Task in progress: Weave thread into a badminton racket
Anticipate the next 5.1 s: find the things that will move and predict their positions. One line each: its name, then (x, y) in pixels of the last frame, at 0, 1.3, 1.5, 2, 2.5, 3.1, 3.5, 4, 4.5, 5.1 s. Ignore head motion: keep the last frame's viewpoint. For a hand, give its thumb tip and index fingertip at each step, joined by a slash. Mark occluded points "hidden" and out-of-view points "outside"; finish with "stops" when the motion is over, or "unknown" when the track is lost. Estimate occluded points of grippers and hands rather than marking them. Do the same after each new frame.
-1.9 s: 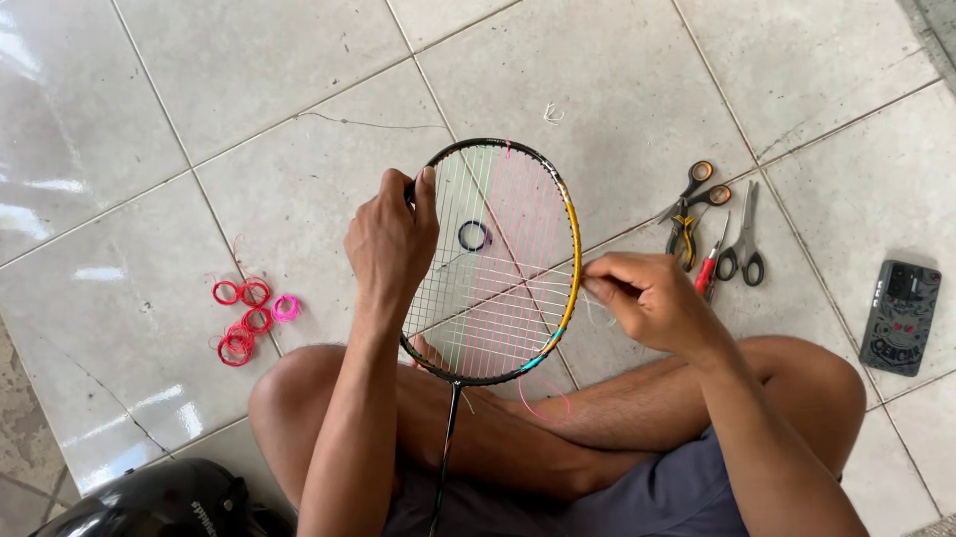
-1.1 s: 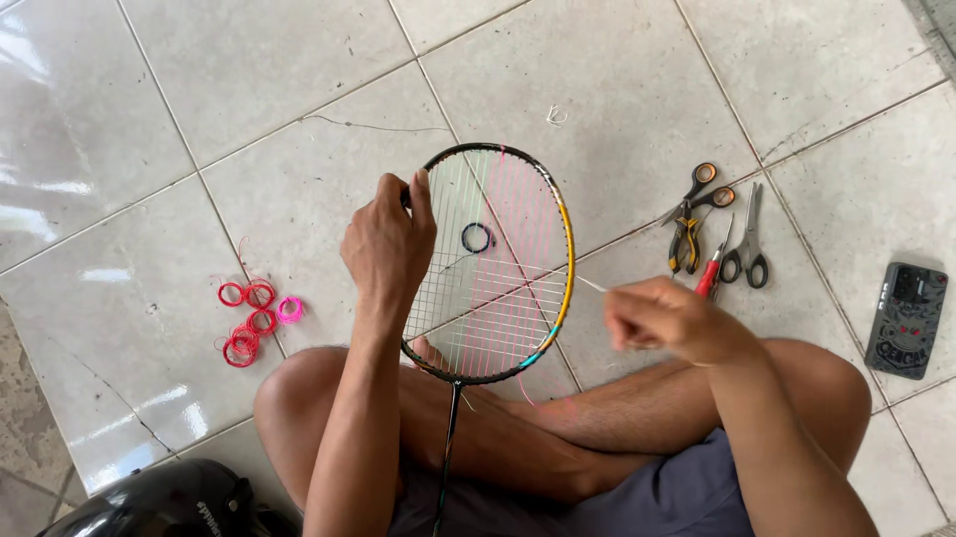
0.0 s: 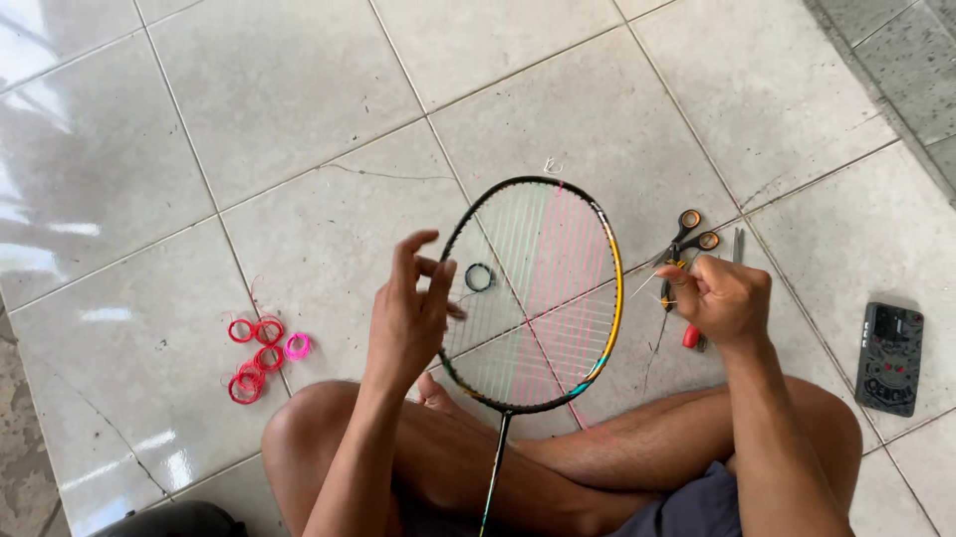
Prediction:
badminton racket: (529, 304) (534, 299) (532, 314) (540, 365) (551, 328) stops
dark blue string coil: (480, 277) (480, 277) (480, 277) (480, 277) (480, 277) (483, 278) (565, 257) (577, 280) (572, 284) (590, 285)
white string: (645, 283) (692, 364) (692, 377) (673, 406) (645, 391) stops
left hand: (448, 262)/(435, 234) (476, 298)/(459, 240) (473, 320)/(459, 252) (483, 377)/(468, 283) (515, 329)/(502, 282) (484, 267)/(475, 267) (550, 256)/(539, 253) (564, 272)/(574, 282) (557, 271)/(567, 278) (593, 280)/(594, 286)
right hand: (662, 266)/(711, 302) (618, 322)/(607, 315) (620, 331)/(607, 321) (639, 365)/(629, 360) (654, 314)/(644, 293) (649, 277)/(636, 261) (616, 274)/(615, 245) (588, 297)/(586, 289) (586, 301)/(587, 281) (594, 283)/(593, 277)

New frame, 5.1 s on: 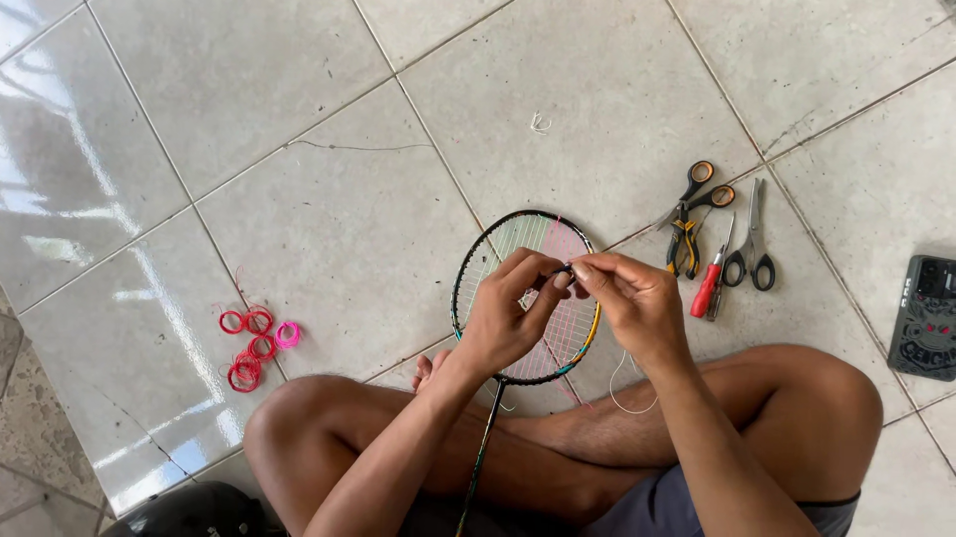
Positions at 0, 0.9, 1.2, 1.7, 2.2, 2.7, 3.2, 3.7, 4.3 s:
dark blue string coil: (568, 274) (528, 269) (553, 264) (571, 284) (553, 255) (554, 264) (558, 278) (561, 270) (552, 255)
left hand: (568, 272)/(571, 277) (509, 251)/(517, 252) (544, 258)/(551, 256) (551, 274)/(554, 272) (541, 254)/(550, 257) (541, 262)/(551, 270) (555, 276)/(549, 278) (554, 270)/(555, 278) (534, 252)/(546, 260)
right hand: (575, 270)/(574, 262) (601, 252)/(597, 270) (550, 286)/(574, 278) (642, 242)/(638, 256) (565, 274)/(587, 258) (599, 250)/(604, 262) (660, 238)/(646, 254) (553, 280)/(564, 280) (569, 270)/(590, 260)

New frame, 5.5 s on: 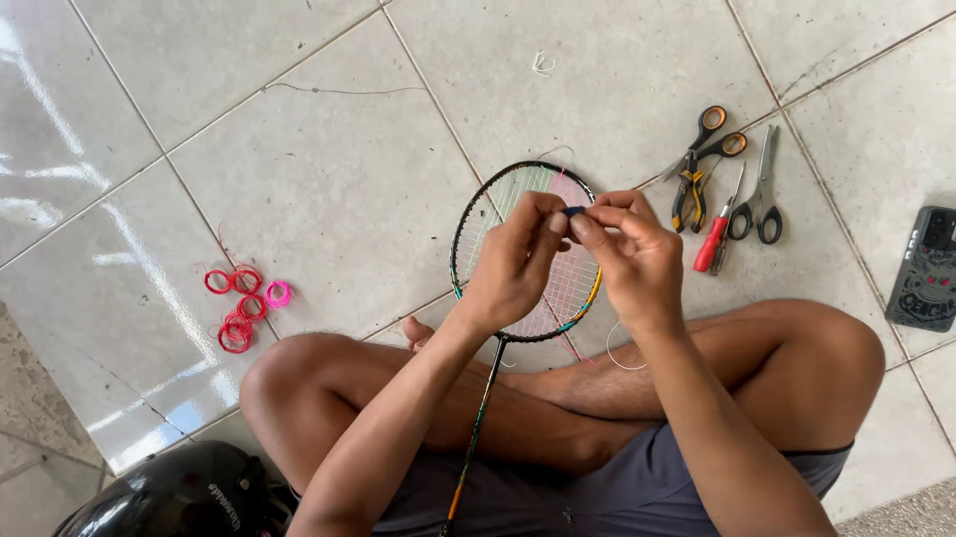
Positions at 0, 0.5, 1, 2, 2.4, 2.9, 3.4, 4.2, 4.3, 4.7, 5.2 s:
dark blue string coil: (574, 213) (527, 198) (513, 156) (545, 173) (397, 133) (442, 134) (580, 219) (444, 142) (376, 124) (412, 75) (599, 104)
left hand: (555, 213)/(563, 209) (500, 186)/(514, 187) (531, 199)/(533, 173) (553, 210)/(553, 202) (404, 146)/(410, 140) (461, 161)/(461, 171) (573, 228)/(576, 226) (464, 171)/(473, 179) (380, 131)/(387, 153) (264, 103)/(280, 110) (530, 206)/(546, 168)
right hand: (571, 223)/(576, 218) (643, 185)/(658, 171) (694, 209)/(677, 220) (597, 225)/(582, 220) (795, 147)/(786, 139) (711, 177)/(699, 173) (600, 219)/(610, 147) (670, 212)/(647, 211) (753, 162)/(741, 167) (905, 138)/(879, 142) (543, 227)/(534, 220)

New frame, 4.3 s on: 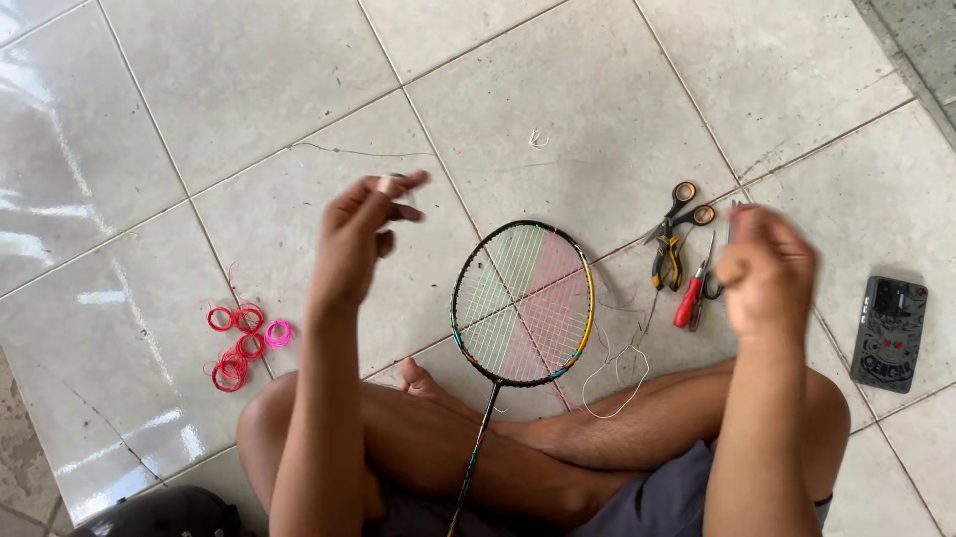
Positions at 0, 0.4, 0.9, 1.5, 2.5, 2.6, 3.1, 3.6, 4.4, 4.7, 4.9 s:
badminton racket: (520, 313) (520, 313) (520, 313) (520, 313) (520, 313) (520, 313) (520, 313) (509, 306) (548, 275) (534, 259) (531, 257)
dark blue string coil: (397, 180) (431, 144) (586, 174) (439, 201) (454, 212) (455, 208) (451, 213) (461, 213) (468, 208) (482, 208) (487, 210)
white string: (615, 379) (615, 379) (615, 379) (615, 379) (615, 379) (615, 379) (615, 379) (615, 379) (432, 298) (447, 266) (440, 263)
left hand: (402, 186)/(406, 205) (302, 158)/(315, 165) (527, 256)/(541, 225) (452, 184)/(405, 140) (537, 242)/(542, 239) (517, 220)/(523, 218) (534, 232)/(487, 173) (538, 398)/(574, 337) (456, 316)/(484, 248) (480, 260)/(463, 224) (482, 256)/(459, 226)
right hand: (716, 228)/(707, 232) (837, 215)/(818, 217) (537, 276)/(529, 269) (620, 234)/(618, 227) (614, 240)/(610, 234) (646, 228)/(644, 220) (722, 209)/(734, 216) (669, 220)/(671, 217) (758, 207)/(763, 214) (670, 267)/(663, 265) (651, 292)/(650, 291)

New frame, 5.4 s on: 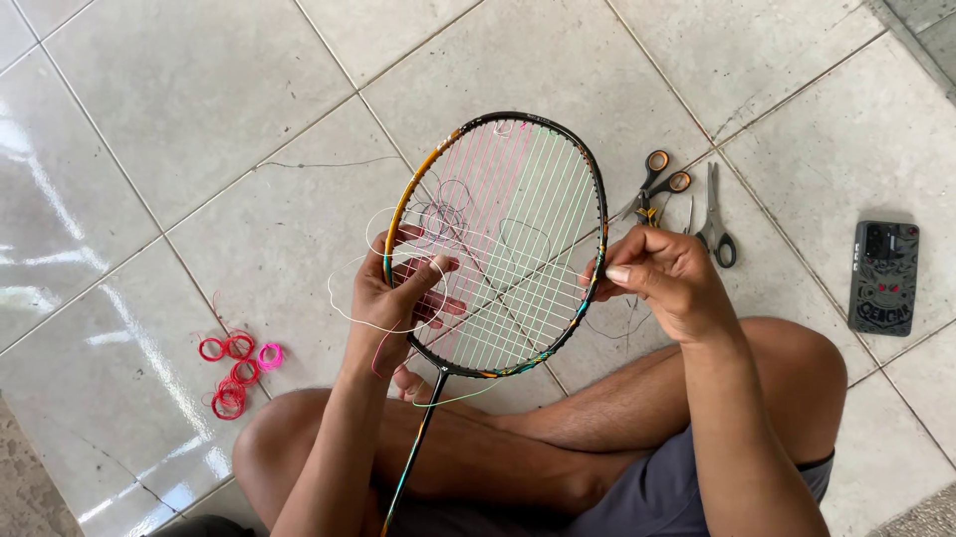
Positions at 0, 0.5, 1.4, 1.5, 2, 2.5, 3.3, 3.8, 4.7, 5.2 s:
badminton racket: (491, 257) (484, 254) (501, 266) (503, 267) (515, 274) (523, 289) (535, 308) (558, 334) (563, 343) (571, 349)
white string: (373, 283) (368, 286) (362, 304) (362, 304) (380, 311) (380, 314) (407, 332) (430, 350) (447, 353) (453, 359)
left hand: (444, 259)/(420, 235) (441, 258)/(416, 232) (468, 285)/(436, 242) (465, 282)/(432, 241) (481, 303)/(453, 252) (483, 323)/(453, 301) (500, 343)/(461, 324) (503, 377)/(465, 365) (513, 389)/(478, 371) (521, 396)/(488, 377)
right hand: (609, 275)/(613, 276) (608, 273)/(610, 275) (574, 269)/(580, 239) (579, 269)/(580, 233) (572, 263)/(574, 233) (593, 250)/(593, 207) (586, 249)/(585, 210) (587, 251)/(581, 209) (576, 255)/(565, 221) (572, 261)/(561, 228)

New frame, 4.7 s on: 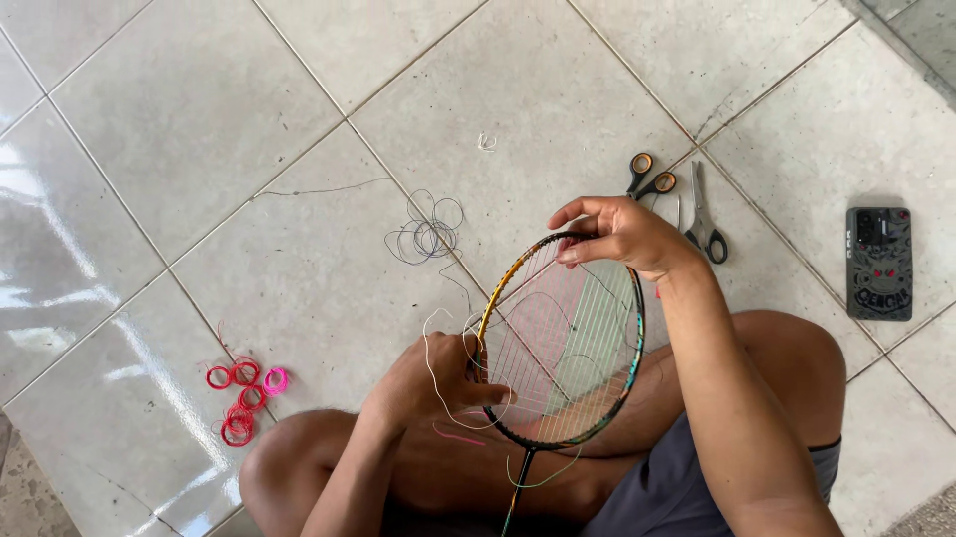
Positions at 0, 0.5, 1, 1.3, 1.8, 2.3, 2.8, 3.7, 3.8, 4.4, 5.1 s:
badminton racket: (557, 349) (564, 354) (570, 359) (561, 364) (545, 382) (542, 390) (546, 396) (542, 325) (539, 327) (537, 342) (472, 327)
white string: (441, 365) (447, 370) (457, 379) (481, 327) hidden hidden hidden (464, 299) (461, 303) (465, 309) (453, 293)
left hand: (510, 398)/(476, 382) (518, 404)/(485, 387) (525, 410)/(501, 389) (386, 353)/(385, 319) (523, 311)/(536, 306) (516, 313)/(517, 314) (511, 314)/(512, 319) (493, 318)/(490, 275) (493, 320)/(491, 274) (501, 331)/(499, 280) (427, 231)/(445, 218)
right hand: (564, 261)/(551, 229) (559, 268)/(547, 236) (555, 294)/(538, 263) (559, 295)/(531, 262) (539, 304)/(508, 280) (530, 317)/(502, 291) (526, 331)/(507, 314) (523, 278)/(514, 262) (508, 282)/(508, 271) (510, 287)/(510, 287) (507, 318)/(502, 320)

